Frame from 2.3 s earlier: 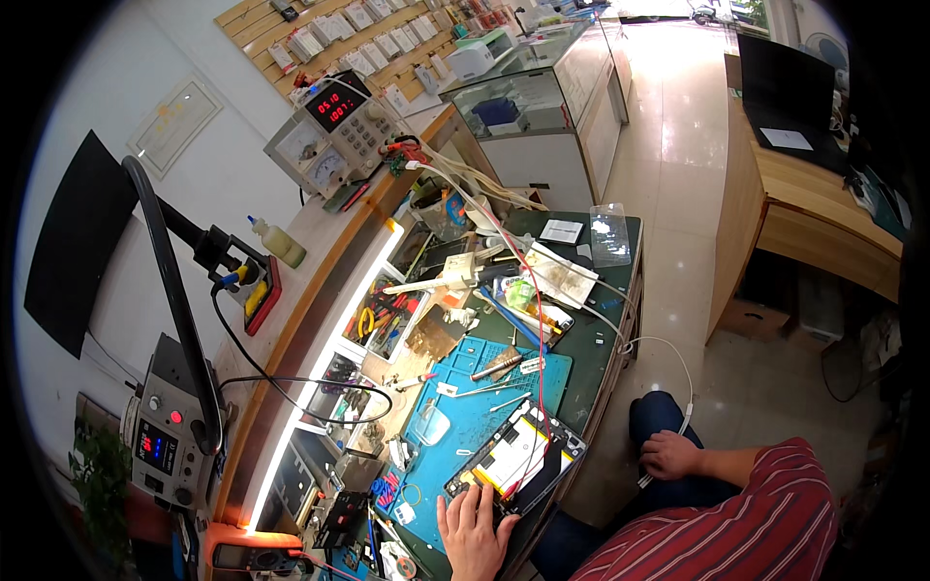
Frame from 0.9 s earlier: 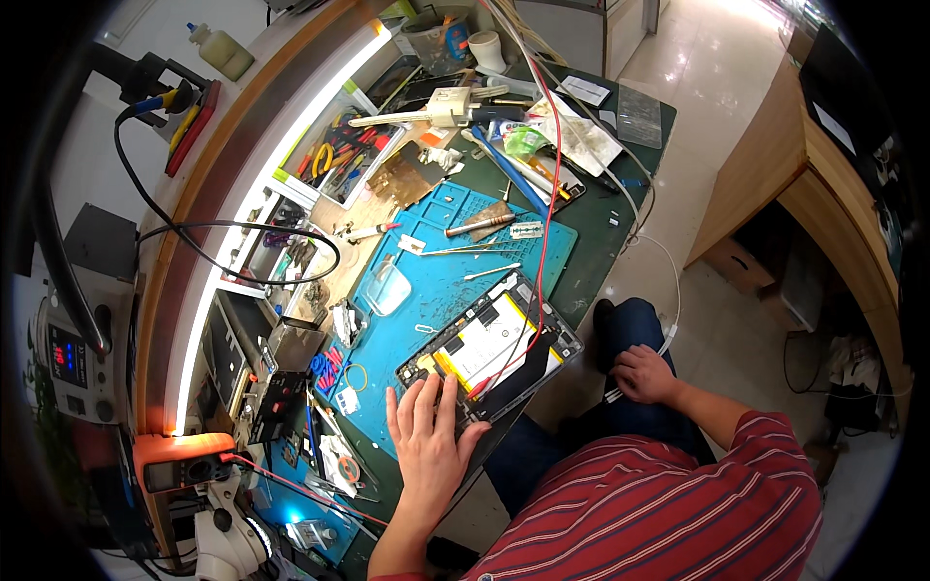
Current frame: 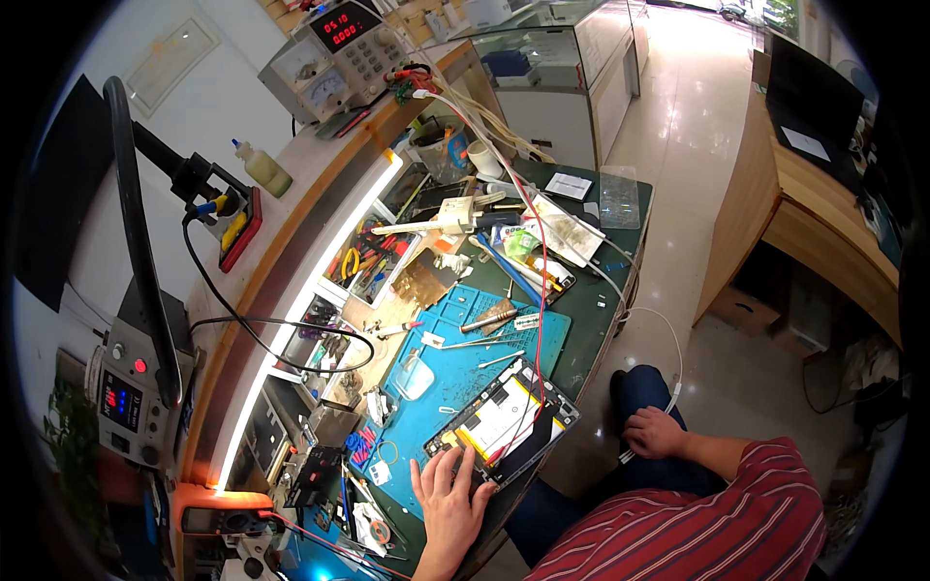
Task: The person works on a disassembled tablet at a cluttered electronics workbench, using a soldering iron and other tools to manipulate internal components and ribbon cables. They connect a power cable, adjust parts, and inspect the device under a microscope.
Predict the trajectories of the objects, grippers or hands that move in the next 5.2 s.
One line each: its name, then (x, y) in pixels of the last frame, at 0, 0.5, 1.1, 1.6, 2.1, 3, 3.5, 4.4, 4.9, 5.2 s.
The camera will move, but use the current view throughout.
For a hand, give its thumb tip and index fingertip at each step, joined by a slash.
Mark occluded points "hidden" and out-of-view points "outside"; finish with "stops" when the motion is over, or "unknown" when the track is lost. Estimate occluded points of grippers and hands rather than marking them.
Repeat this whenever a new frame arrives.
white charging cable: hidden hidden hidden hidden hidden hidden hidden (680, 347) (637, 337) (637, 337)
right hand: (630, 444)/(630, 439) (631, 442)/(629, 439) (630, 444)/(629, 439) (630, 444)/(629, 439) (630, 444)/(628, 439) (630, 443)/(629, 439) (629, 444)/(629, 439) (654, 380)/(651, 372) (624, 164)/(630, 171) (628, 160)/(631, 169)

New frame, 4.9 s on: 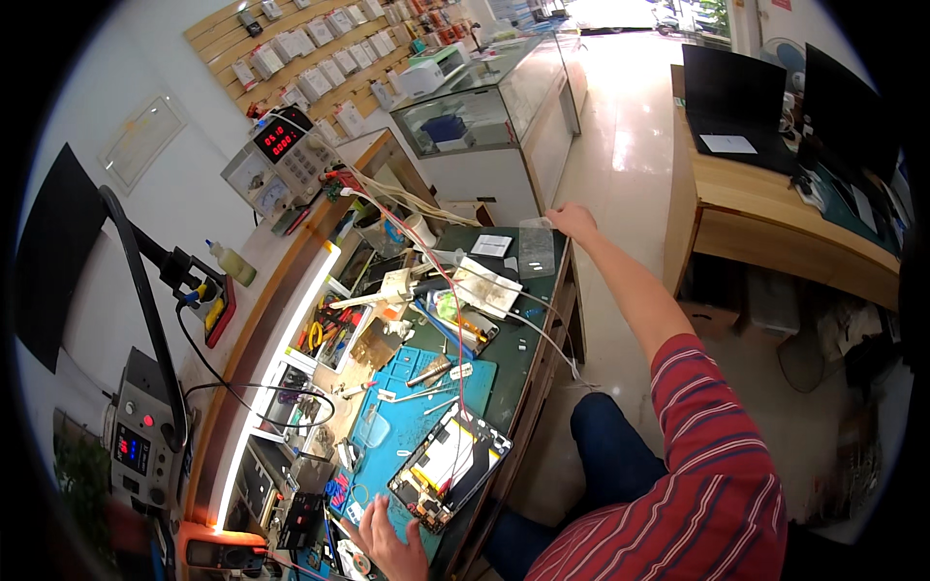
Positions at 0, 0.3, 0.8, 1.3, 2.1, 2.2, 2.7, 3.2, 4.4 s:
clear plastic sheet: (536, 247) (540, 237) (684, 320) (569, 338) hidden hidden hidden hidden hidden
left hand: (407, 517)/(376, 498) (401, 560)/(362, 553) (394, 563)/(357, 555) (393, 564)/(358, 557) (401, 580)/(388, 570) (387, 577)/(374, 569) (416, 558)/(410, 551) (449, 529)/(407, 514) (481, 510)/(432, 483)
right hand: (548, 212)/(557, 216) (551, 207)/(557, 214) (679, 305)/(676, 312) (571, 332)/(568, 334) (595, 420)/(611, 395) (595, 439)/(614, 399) (608, 471)/(601, 439) (606, 468)/(598, 439) (593, 470)/(581, 447)

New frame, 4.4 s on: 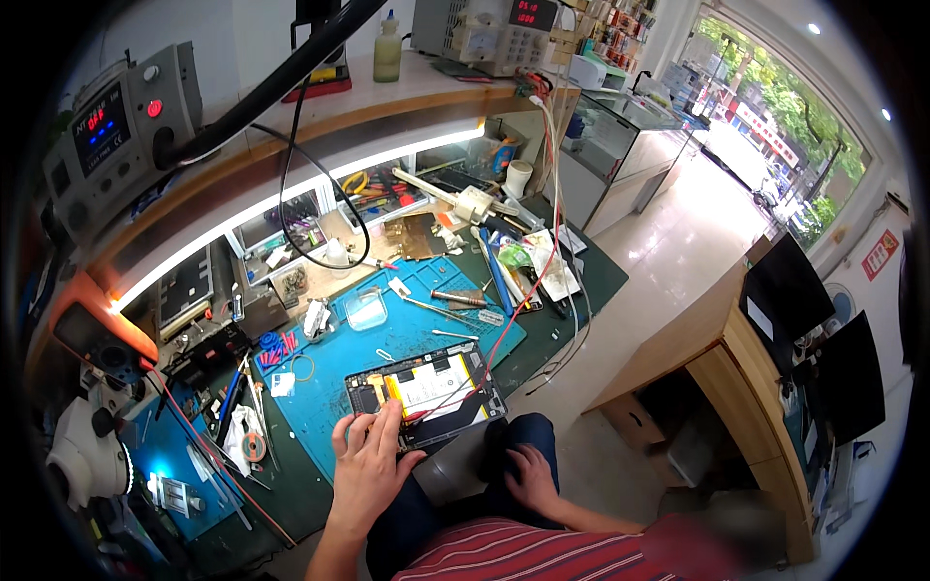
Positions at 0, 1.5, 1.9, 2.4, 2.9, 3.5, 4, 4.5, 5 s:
small brown rectangular plate: (465, 299) (466, 269) (413, 385) (408, 384) (406, 385) stops
left hand: (416, 458)/(396, 404) (423, 452)/(399, 399) (422, 453)/(394, 400) (419, 452)/(391, 403) (417, 451)/(391, 403) (409, 444)/(377, 399) (406, 446)/(377, 401) (402, 446)/(375, 402) (415, 450)/(395, 407)
right hand: (503, 478)/(506, 452) (466, 266)/(464, 257) (410, 381)/(408, 370) (408, 397)/(399, 370) (413, 402)/(394, 380) (417, 398)/(400, 377) (418, 402)/(400, 380) (414, 400)/(398, 381) (414, 404)/(399, 388)

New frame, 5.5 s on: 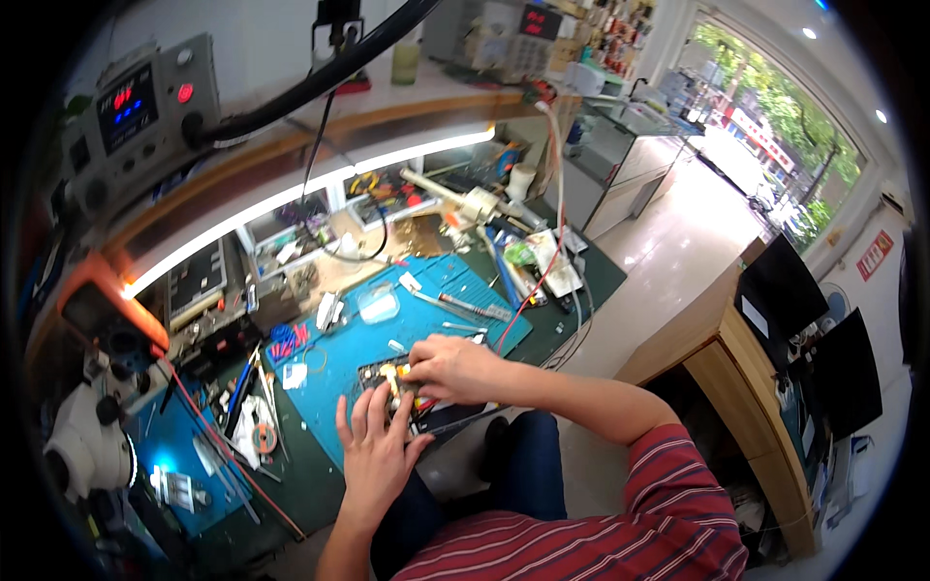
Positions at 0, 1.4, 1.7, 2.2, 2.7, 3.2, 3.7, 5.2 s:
small brown rectangular plate: (417, 389) (419, 382) (421, 380) (420, 381) (428, 381) (467, 277) hidden (467, 279)
right hand: (423, 397)/(407, 380) (431, 395)/(418, 370) (430, 395)/(417, 370) (431, 395)/(420, 369) (437, 391)/(430, 368) (469, 271)/(476, 262) (414, 280)/(426, 277) (395, 358)/(400, 353)

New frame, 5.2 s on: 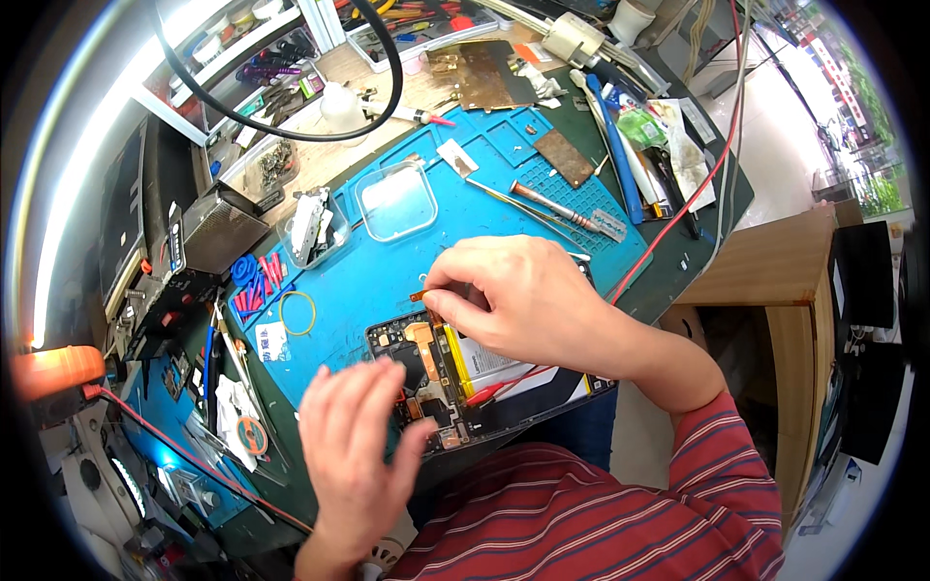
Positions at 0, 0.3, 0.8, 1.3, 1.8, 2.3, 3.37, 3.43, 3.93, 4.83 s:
orange ribbon cable: (433, 312) (429, 312) (428, 308) (426, 306) (426, 307) (427, 307) (446, 347) (446, 348) (440, 327) (432, 305)
left hand: (427, 426)/(400, 370) (411, 354)/(405, 300) (398, 335)/(402, 286) (402, 334)/(403, 287) (401, 335)/(401, 288) (401, 334)/(401, 289) (396, 325)/(391, 274) (397, 325)/(392, 274) (399, 324)/(393, 275) (407, 329)/(406, 282)
right hand: (434, 303)/(442, 289) (433, 299)/(439, 291) (431, 296)/(435, 281) (435, 292)/(437, 282) (434, 292)/(435, 281) (432, 297)/(432, 281) (467, 365)/(466, 353) (468, 365)/(467, 354) (444, 312)/(436, 295) (434, 294)/(429, 280)

